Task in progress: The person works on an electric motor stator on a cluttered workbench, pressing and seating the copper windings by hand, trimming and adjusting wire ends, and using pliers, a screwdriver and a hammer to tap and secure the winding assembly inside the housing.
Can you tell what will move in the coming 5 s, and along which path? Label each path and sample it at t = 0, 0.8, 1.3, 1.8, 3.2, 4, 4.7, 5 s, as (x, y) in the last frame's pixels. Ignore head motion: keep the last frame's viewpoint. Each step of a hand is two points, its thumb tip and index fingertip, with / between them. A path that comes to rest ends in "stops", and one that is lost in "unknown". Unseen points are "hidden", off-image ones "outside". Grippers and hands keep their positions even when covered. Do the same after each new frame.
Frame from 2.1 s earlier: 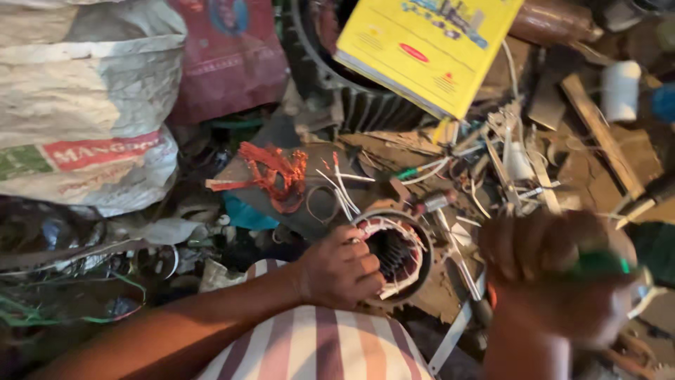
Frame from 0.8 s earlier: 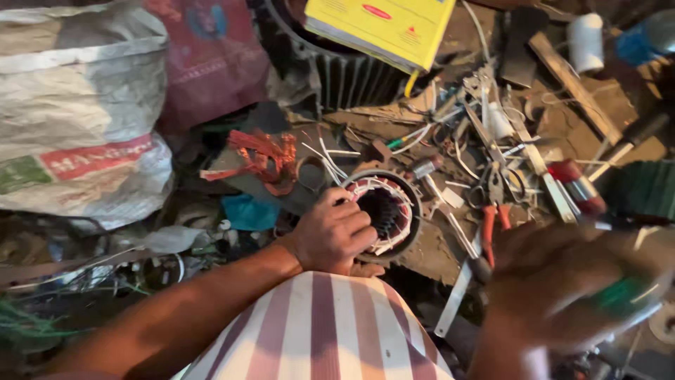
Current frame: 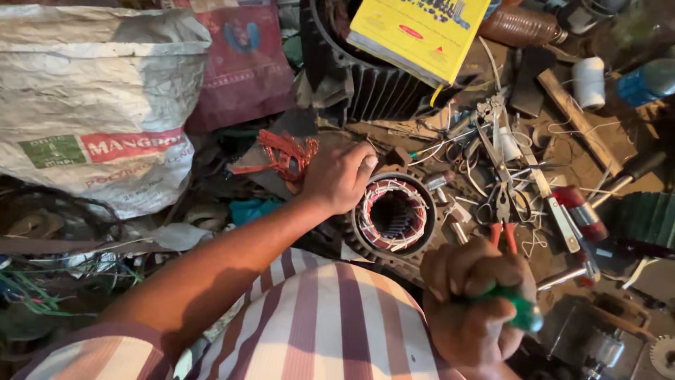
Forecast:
motor stator with copper windings: (391, 215) (389, 223) (388, 231) (389, 230) (404, 238) (407, 241) (409, 231) (411, 229)
long green-handled screwdriver: (480, 287) (444, 317) (511, 289) (484, 302) (416, 298) (324, 270) (370, 314) (573, 361)
left hand: (375, 156)/(370, 155) (369, 167)/(362, 169) (370, 174)/(361, 176) (372, 174)/(363, 176) (380, 181)/(372, 182) (385, 184)/(377, 183) (369, 154)/(372, 154) (351, 160)/(357, 146)
right hand: (513, 319)/(476, 296) (471, 351)/(457, 355) (535, 297)/(522, 338) (502, 316)/(484, 340) (443, 311)/(424, 326) (301, 298)/(325, 317) (382, 294)/(388, 295) outside/(602, 370)

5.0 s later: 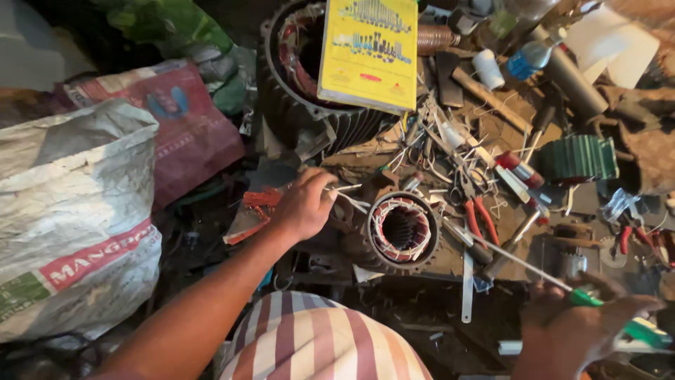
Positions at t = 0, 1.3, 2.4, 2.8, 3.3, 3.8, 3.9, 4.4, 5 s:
motor stator with copper windings: (400, 231) (386, 222) (346, 227) (345, 227) (344, 235) (344, 236) (343, 237) (343, 238) (350, 236)
long green-handled screwdriver: (564, 287) (472, 160) stops
thin green-handled screwdriver: (394, 160) (394, 160) (394, 160) (394, 160) (394, 157) (436, 169) (444, 170) (448, 165) (454, 158)
small mallet with metal shaft: (448, 224) (448, 224) (438, 209) (461, 180) (474, 202) stops
left hand: (333, 191)/(332, 177) (292, 220)/(289, 200) (407, 255)/(390, 243) (409, 252)/(390, 243) (400, 252)/(385, 246) (395, 253)/(383, 247) (396, 253)/(383, 247) (396, 253)/(387, 246) (417, 266)/(394, 250)
right hand: (644, 312)/(580, 285) (455, 302)/(446, 302) (417, 228)/(432, 214) (435, 196)/(454, 185) (370, 186)/(358, 173) (425, 178)/(413, 170) (434, 176)/(423, 172) (408, 171)/(408, 149) (423, 219)/(425, 202)

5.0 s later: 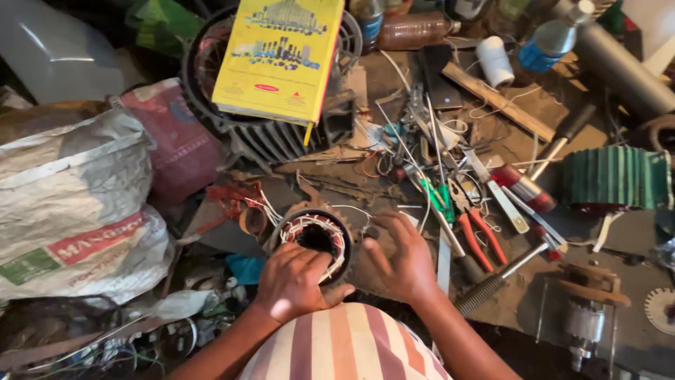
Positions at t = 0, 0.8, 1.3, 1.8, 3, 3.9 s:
motor stator with copper windings: (313, 246) (320, 237) (321, 236) (315, 237) (320, 237) (324, 230)
left hand: (348, 292)/(324, 270) (304, 276)/(302, 270) (310, 292)/(308, 257) (298, 223)/(300, 181) (298, 227)/(299, 199) (300, 217)/(301, 184)
right hand: (368, 240)/(377, 220) (334, 278)/(325, 262) (330, 280)/(325, 259) (323, 219)/(326, 199) (325, 222)/(327, 192) (323, 215)/(331, 187)

